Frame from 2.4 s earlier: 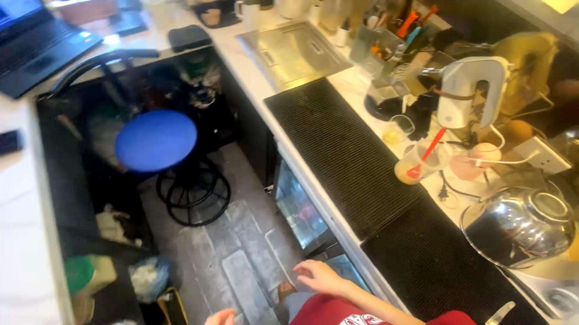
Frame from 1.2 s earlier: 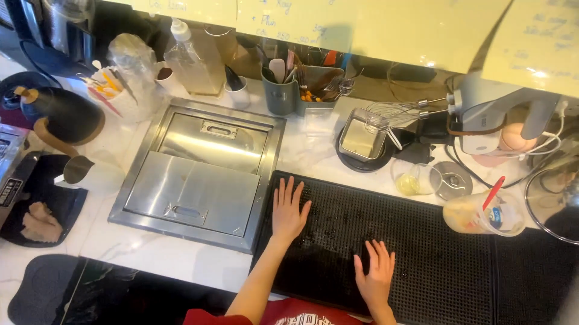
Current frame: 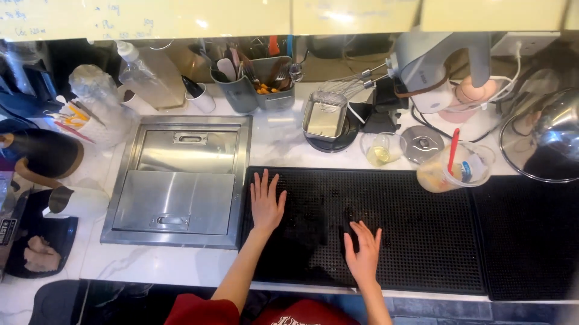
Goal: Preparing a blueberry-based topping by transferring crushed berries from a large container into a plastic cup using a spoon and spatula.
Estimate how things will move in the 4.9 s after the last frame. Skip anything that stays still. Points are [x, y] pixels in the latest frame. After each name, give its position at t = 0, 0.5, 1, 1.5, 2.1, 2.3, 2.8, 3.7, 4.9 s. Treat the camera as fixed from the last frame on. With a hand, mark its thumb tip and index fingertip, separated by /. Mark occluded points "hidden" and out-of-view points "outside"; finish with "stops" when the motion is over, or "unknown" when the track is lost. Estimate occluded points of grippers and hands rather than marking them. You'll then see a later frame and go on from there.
left hand: [285, 192]/[275, 176] [467, 300]/[475, 287] outside outside outside outside outside outside outside
right hand: [346, 238]/[354, 224] outside outside outside outside outside outside outside outside

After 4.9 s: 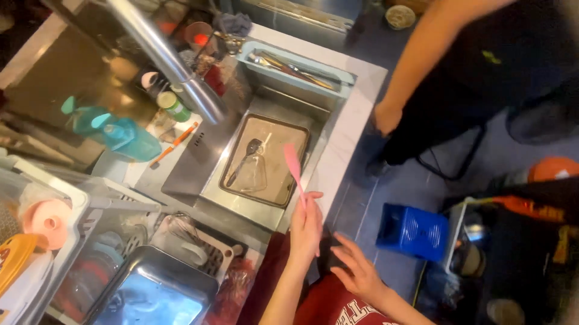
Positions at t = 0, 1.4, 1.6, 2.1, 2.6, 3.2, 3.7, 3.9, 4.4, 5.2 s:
pink silicone spatula: [297, 178] outside outside outside outside outside outside outside outside outside
left hand: [308, 201]/[318, 194] outside outside outside outside outside outside outside outside outside
right hand: [335, 264]/[338, 244] outside outside outside outside outside outside outside outside outside

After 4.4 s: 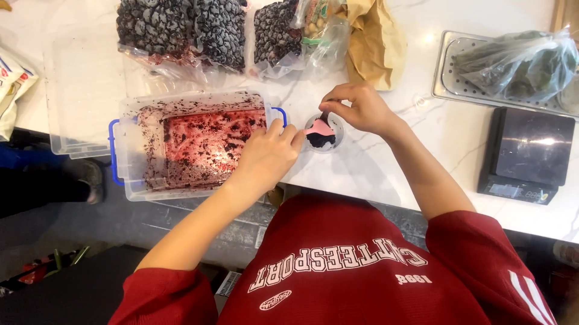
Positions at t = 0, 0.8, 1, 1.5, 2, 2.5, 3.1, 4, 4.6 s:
pink silicone spatula: [308, 131] [318, 126] [318, 128] [321, 122] [310, 121] [311, 124] [316, 126] [311, 140] [312, 128]
left hand: [289, 150]/[294, 134] [300, 140]/[301, 132] [300, 143]/[301, 135] [302, 138]/[302, 129] [290, 137]/[293, 126] [294, 141]/[294, 132] [300, 140]/[299, 135] [287, 156]/[296, 139] [292, 147]/[293, 139]
right hand: [325, 107]/[324, 105] [321, 102]/[325, 100] [324, 99]/[327, 97] [324, 95]/[329, 94] [328, 92]/[331, 91] [329, 90]/[331, 90] [329, 95]/[333, 95] [348, 102]/[345, 106] [345, 99]/[339, 104]

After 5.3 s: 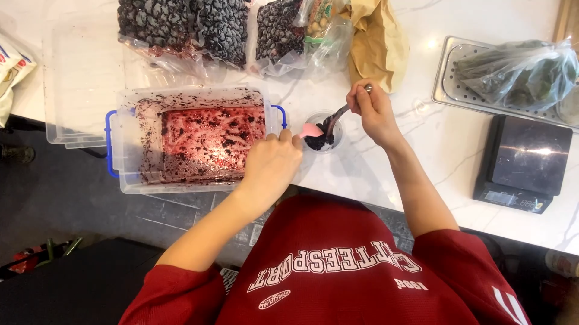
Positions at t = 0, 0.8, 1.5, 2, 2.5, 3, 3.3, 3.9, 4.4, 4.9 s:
pink silicone spatula: [304, 133] [306, 137] [302, 132] [302, 135] [301, 138] [301, 144] [301, 138] [305, 132] [306, 135] [307, 143]
metal spoon: [337, 116] [335, 113] [324, 121] [326, 114] [332, 110] [335, 112] [334, 111] [327, 118] [336, 111] [338, 110]
right hand: [360, 89]/[354, 94] [353, 84]/[347, 90] [328, 100]/[323, 108] [338, 84]/[333, 94] [350, 76]/[344, 85] [351, 73]/[340, 77] [341, 79]/[333, 91] [328, 95]/[326, 109] [343, 77]/[337, 91] [358, 67]/[350, 79]

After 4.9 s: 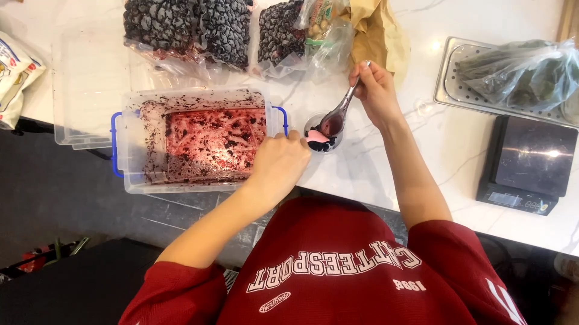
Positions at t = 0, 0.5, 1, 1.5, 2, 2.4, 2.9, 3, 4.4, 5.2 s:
pink silicone spatula: [311, 137] [306, 134] [305, 139] [313, 141] [335, 151] [342, 155] [331, 165] [324, 170] [285, 267] [335, 190]
metal spoon: [343, 107] [347, 108] [346, 105] [379, 117] [375, 115] [368, 99] [379, 104] [340, 123] hidden hidden
small clear plastic cup: [323, 135] [323, 135] [323, 135] [323, 135] [323, 135] [323, 135] [323, 135] [323, 135] [323, 135] [332, 210]
left hand: [293, 153]/[292, 149] [284, 153]/[285, 145] [285, 158]/[286, 147] [299, 156]/[297, 153] [329, 177]/[327, 168] [334, 184]/[340, 162] [342, 198]/[340, 185] [328, 204]/[329, 188] outside [327, 229]/[328, 206]
right hand: [363, 64]/[355, 76] [369, 63]/[363, 73] [385, 69]/[377, 75] [425, 107]/[418, 108] [425, 125]/[415, 127] [407, 124]/[390, 123] [400, 140]/[391, 145] [363, 166]/[361, 172] outside [336, 206]/[370, 180]

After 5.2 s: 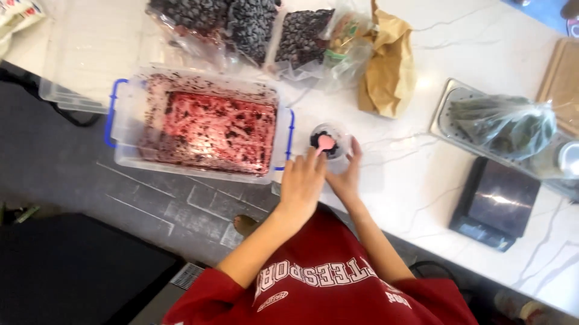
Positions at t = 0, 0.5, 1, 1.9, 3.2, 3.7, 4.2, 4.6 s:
pink silicone spatula: [321, 148] [324, 142] [306, 144] [252, 159] [278, 151] [273, 145] [252, 151] [274, 133]
small clear plastic cup: [328, 143] [338, 133] [345, 124] [328, 167] stops
large clear container with blue handles: [201, 125] [201, 125] [201, 125] [251, 176] [236, 170] [230, 171] [239, 174] [241, 160]
left hand: [315, 175]/[319, 153] [305, 160]/[313, 144] [286, 159]/[291, 143] [229, 188]/[232, 164] [247, 162]/[259, 153] [240, 158]/[252, 149] [213, 173]/[228, 159] [247, 145]/[258, 134]
right hand: [321, 164]/[354, 140] [323, 148]/[351, 110] [329, 147]/[353, 109] [335, 154]/[318, 149] [320, 164]/[309, 155] [316, 164]/[305, 155] [322, 162]/[312, 155] [324, 140]/[313, 133]

